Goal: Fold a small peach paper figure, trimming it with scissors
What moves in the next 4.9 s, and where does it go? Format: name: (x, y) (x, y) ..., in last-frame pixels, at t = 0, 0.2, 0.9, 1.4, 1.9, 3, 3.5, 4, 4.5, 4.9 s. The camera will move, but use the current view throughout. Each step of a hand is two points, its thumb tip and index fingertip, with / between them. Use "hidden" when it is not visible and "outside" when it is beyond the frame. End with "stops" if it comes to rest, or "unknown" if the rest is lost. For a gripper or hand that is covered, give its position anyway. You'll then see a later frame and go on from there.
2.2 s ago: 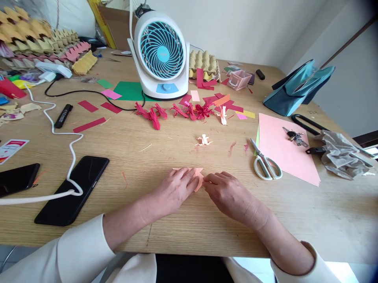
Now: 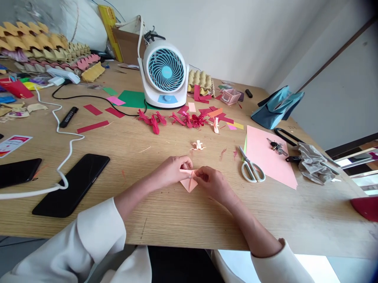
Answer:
folded peach paper: (189, 181) (187, 171) (190, 164) (191, 163) (194, 161) (191, 180) stops
left hand: (192, 175)/(190, 171) (193, 162)/(191, 157) (196, 172)/(196, 171) (194, 170)/(193, 172) (194, 166)/(190, 171) (194, 177)/(189, 174) (189, 175)/(188, 171) (188, 171)/(189, 168) (189, 172)/(188, 173) (189, 171)/(186, 176)
right hand: (196, 177)/(197, 180) (194, 172)/(198, 175) (196, 168)/(199, 173) (196, 168)/(199, 174) (197, 168)/(200, 169) (196, 176)/(197, 175) (195, 176)/(192, 179) stops

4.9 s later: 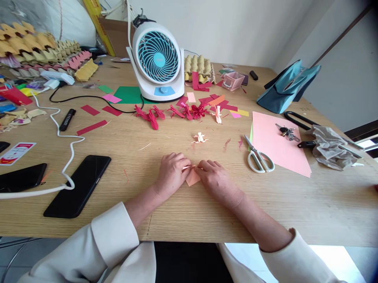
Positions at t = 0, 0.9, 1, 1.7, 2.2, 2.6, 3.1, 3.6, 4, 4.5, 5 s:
left hand: (191, 166)/(188, 170) (192, 166)/(188, 171) (192, 167)/(189, 172) (185, 158)/(186, 171) (189, 164)/(193, 163) (189, 171)/(195, 168) (191, 175)/(195, 171) (188, 175)/(196, 171) (189, 167)/(189, 171) (189, 167)/(186, 173) (189, 169)/(187, 174)

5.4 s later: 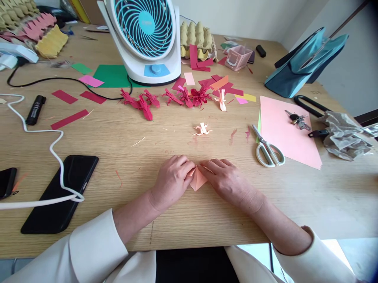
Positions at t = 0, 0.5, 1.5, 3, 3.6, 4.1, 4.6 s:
left hand: (191, 169)/(193, 172) (192, 176)/(199, 173) (188, 186)/(202, 178) (189, 188)/(199, 176) (195, 186)/(201, 170) (189, 184)/(199, 170) (190, 181)/(198, 170)
right hand: (206, 176)/(200, 172) (206, 176)/(200, 172) (210, 178)/(200, 170) (209, 194)/(194, 188) stops

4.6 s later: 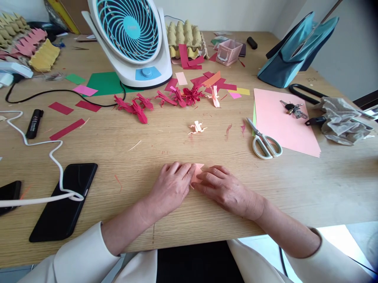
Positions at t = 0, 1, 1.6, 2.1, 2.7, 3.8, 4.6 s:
folded peach paper: (197, 172) (195, 174) (193, 175) (193, 170) (180, 169) (185, 158) (189, 149)
left hand: (188, 180)/(196, 168) (174, 180)/(191, 170) (171, 175)/(189, 169) (200, 160)/(189, 162) (187, 153)/(182, 158) (181, 148)/(178, 159) (177, 146)/(174, 158)
right hand: (206, 192)/(193, 186) (206, 191)/(193, 187) (206, 192)/(193, 187) (217, 174)/(210, 171) (178, 165)/(187, 169) (179, 171)/(189, 176) (182, 164)/(188, 169)

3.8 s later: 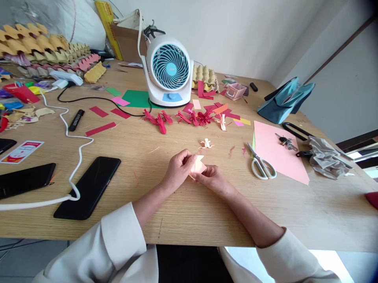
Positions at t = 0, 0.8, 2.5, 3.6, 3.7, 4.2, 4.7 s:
folded peach paper: (197, 165) (202, 158) (204, 157) (198, 166) (199, 167) (201, 168) (202, 169)
left hand: (196, 156)/(191, 165) (193, 154)/(189, 163) (202, 145)/(198, 133) (204, 158)/(201, 164) (205, 159)/(201, 164) (204, 162)/(203, 165) (203, 164)/(200, 167)
right hand: (192, 175)/(198, 181) (195, 168)/(197, 175) (199, 167)/(201, 174) (202, 163)/(203, 169) (205, 161)/(205, 164) (205, 160)/(207, 163) (209, 157)/(209, 166)

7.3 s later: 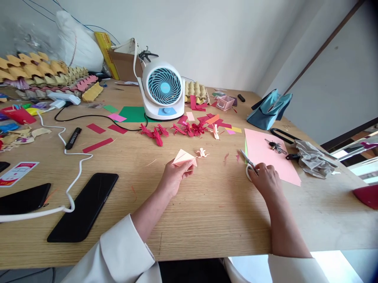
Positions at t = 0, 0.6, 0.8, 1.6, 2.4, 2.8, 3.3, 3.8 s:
folded peach paper: (184, 159) (179, 155) (179, 156) stops
white-handled scissors: (250, 164) (220, 162) (205, 180) (200, 185) (199, 185) (199, 185) (200, 185) (202, 182)
left hand: (195, 161)/(192, 161) (191, 156)/(191, 159) (189, 155)/(190, 158) stops
right hand: (251, 168)/(256, 168) (220, 170)/(216, 172) (204, 184)/(203, 190) (197, 188)/(202, 197) (197, 189)/(203, 198) (196, 188)/(204, 198) (197, 188)/(206, 199) (199, 186)/(207, 197)

